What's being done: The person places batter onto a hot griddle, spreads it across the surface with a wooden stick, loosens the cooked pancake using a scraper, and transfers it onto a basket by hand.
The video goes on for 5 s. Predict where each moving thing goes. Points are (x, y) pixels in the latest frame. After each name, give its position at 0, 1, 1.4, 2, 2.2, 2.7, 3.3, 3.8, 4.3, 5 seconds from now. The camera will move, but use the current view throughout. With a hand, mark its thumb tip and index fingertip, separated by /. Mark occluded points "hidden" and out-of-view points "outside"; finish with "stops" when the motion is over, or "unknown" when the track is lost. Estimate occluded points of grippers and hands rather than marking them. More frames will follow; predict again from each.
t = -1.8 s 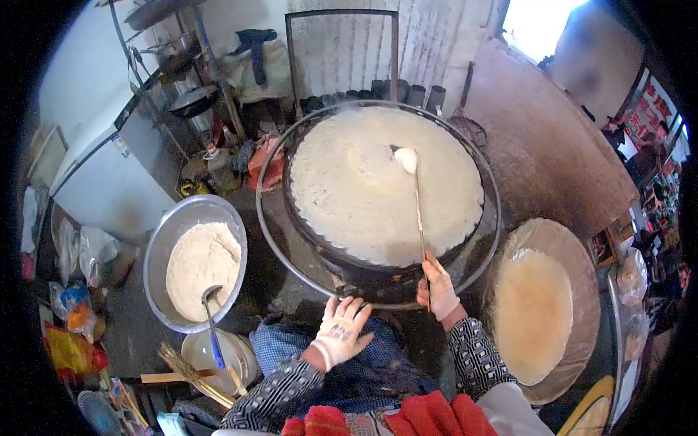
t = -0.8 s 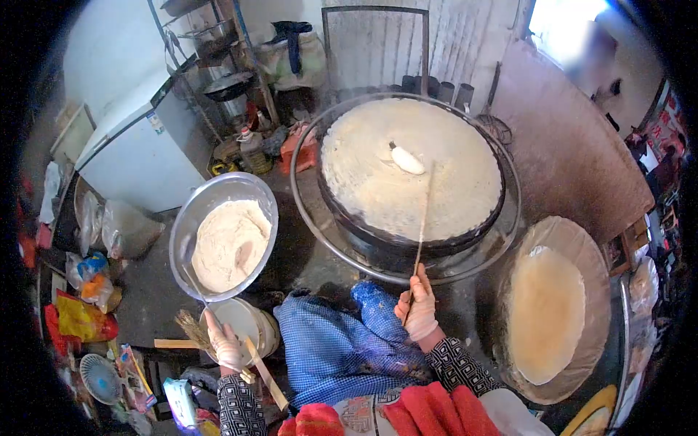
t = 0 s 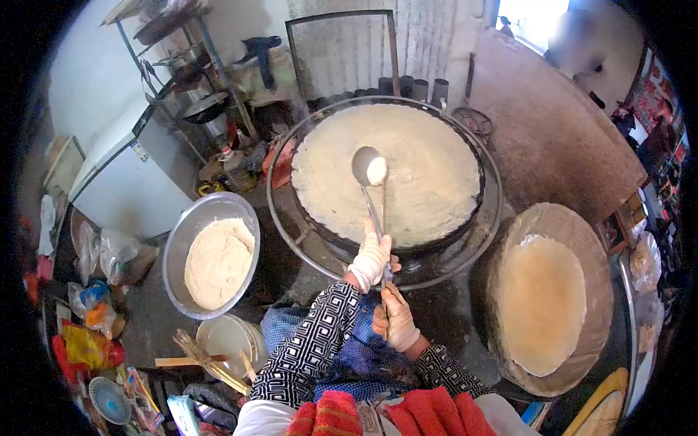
thin wooden spreading stick: (384, 218) (305, 242) (440, 205) (471, 195) (403, 215) (453, 193) (374, 199) (415, 206) (349, 225) (458, 161)
metal ladle with blue handle: (371, 205) (226, 301) stops
left hand: (393, 237)/(378, 222) (227, 312)/(229, 312) (251, 268)/(247, 240) (349, 289)/(346, 277) (340, 284)/(337, 273) (351, 294)/(365, 272) (354, 288)/(346, 276) (354, 287)/(351, 276) (383, 288)/(384, 283) (292, 244)/(294, 242)
right hand: (382, 297)/(381, 281) (340, 291)/(335, 277) (446, 261)/(450, 247) (469, 242)/(474, 232) (422, 285)/(421, 267) (474, 248)/(471, 227) (403, 268)/(401, 249) (430, 269)/(431, 252) (393, 283)/(383, 256) (486, 210)/(480, 198)

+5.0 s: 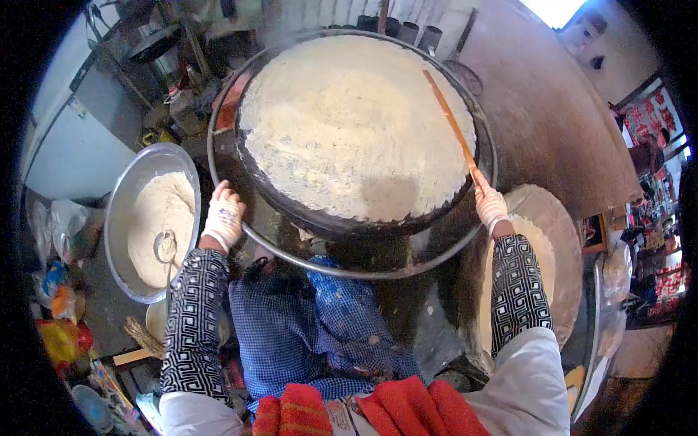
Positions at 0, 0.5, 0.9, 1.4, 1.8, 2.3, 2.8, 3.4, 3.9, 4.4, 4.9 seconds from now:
thin wooden spreading stick: (452, 122) (465, 131) (267, 204) (230, 348) (208, 353) stops
long flat wooden stick: (213, 380) (213, 380) (213, 380) (213, 380) (213, 380) (213, 380) (213, 380) (213, 380) (213, 380) (216, 377) (328, 354)
left hand: (238, 212)/(241, 210) (229, 193)/(233, 191) (336, 292)/(332, 292) outside/(262, 429) outside outside outside outside outside/(226, 434) (206, 405)/(205, 391) (347, 398)/(344, 362)
right hand: (481, 189)/(475, 173) (480, 188)/(481, 172) (322, 325)/(311, 293) (214, 406)/(210, 400) (377, 434)/(381, 428) (422, 423)/(425, 421) (439, 421)/(441, 420) (437, 418)/(438, 419) (331, 383)/(333, 383) (237, 429)/(247, 420) (446, 390)/(443, 371)

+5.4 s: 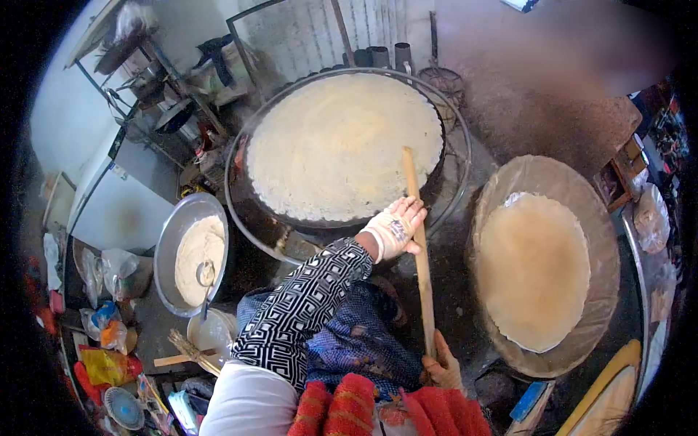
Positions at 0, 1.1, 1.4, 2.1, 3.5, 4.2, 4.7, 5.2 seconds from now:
long flat wooden stick: (422, 262) (395, 220) (315, 215) (409, 229) (277, 241) (364, 217) (287, 246) (388, 235)
left hand: (417, 255)/(423, 210) (397, 194)/(381, 176) (307, 187)/(294, 170) (323, 268)/(310, 260) (267, 237)/(252, 207) (352, 212)/(345, 173) (264, 253)/(250, 231) (339, 275)/(325, 261)
right hand: (425, 359)/(438, 334) (386, 291)/(400, 270) (336, 282)/(342, 256) (413, 289)/(423, 266) (314, 294)/(314, 272) (381, 287)/(382, 266) (343, 308)/(340, 280) (401, 284)/(404, 262)

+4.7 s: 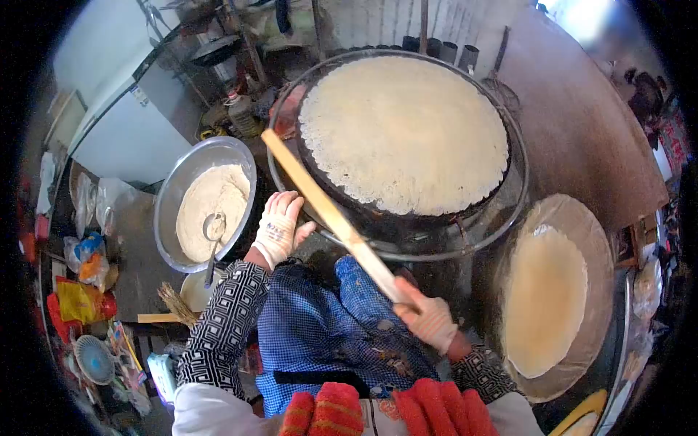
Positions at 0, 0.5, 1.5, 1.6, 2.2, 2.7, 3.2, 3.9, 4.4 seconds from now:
long flat wooden stick: (338, 223) (445, 238) (359, 233) (348, 250) (432, 185) (350, 189) (317, 195) (481, 263) (396, 254)
left hand: (314, 226)/(301, 197) (387, 267)/(377, 249) (350, 242)/(337, 191) (340, 260)/(323, 208) (421, 171)/(426, 135) (341, 183)/(334, 143) (340, 243)/(328, 211) (477, 269)/(492, 222) (390, 251)/(378, 200)
right hand: (397, 307)/(400, 276) (452, 291)/(459, 270) (407, 328)/(409, 301) (402, 337)/(404, 310) (449, 253)/(444, 238) (384, 267)/(383, 246) (369, 275)/(370, 250) (458, 370)/(471, 348) (425, 343)/(423, 317)

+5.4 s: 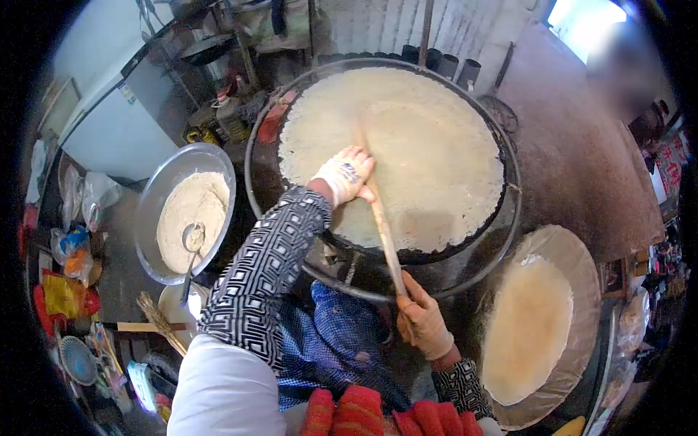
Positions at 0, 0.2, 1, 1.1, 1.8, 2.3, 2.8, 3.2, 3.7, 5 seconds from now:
long flat wooden stick: (380, 216) (318, 231) (376, 269) (390, 277) (395, 228) (334, 271) (427, 204) (367, 207) (389, 273) (257, 303)
left hand: (370, 201)/(370, 160) (310, 229)/(301, 183) (375, 322)/(370, 281) (396, 303)/(399, 249) (384, 215)/(390, 170) (328, 288)/(319, 229) (420, 197)/(423, 161) (356, 195)/(356, 155) (378, 287)/(384, 230) (406, 357)/(405, 340)
right hand: (400, 299)/(400, 276) (355, 322)/(359, 295) (407, 372)/(417, 347) (415, 383)/(426, 359) (416, 324)/(412, 301) (383, 377)/(392, 351) (440, 294)/(438, 276) (394, 295)/(395, 271) (395, 388)/(413, 366) (370, 380)/(366, 365)

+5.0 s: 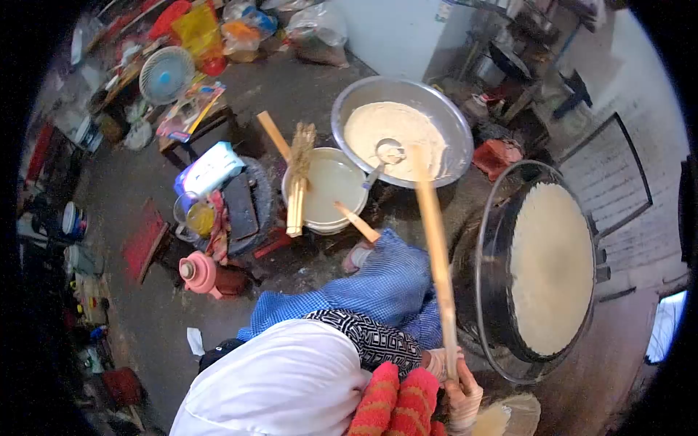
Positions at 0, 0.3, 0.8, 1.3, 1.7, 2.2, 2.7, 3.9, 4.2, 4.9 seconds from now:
long flat wooden stick: (438, 262) (379, 273) hidden hidden hidden hidden hidden hidden hidden hidden
blue plastic scoop: outside outside outside outside outside (343, 423) hidden hidden hidden (340, 429)
left hand: (457, 387)/(464, 376) (428, 359)/(434, 351) (430, 354)/(445, 347) (453, 369)/(473, 366) (449, 324)/(466, 322) (431, 435)/(450, 422) (422, 433)/(440, 416) (411, 426)/(428, 409) (405, 415)/(422, 405) outside
right hand: (452, 381)/(454, 370) (393, 354)/(402, 324) outside outside outside (332, 417)/(328, 421) (325, 410)/(318, 413) (259, 417)/(255, 418) (269, 418)/(266, 420) (338, 434)/(340, 435)

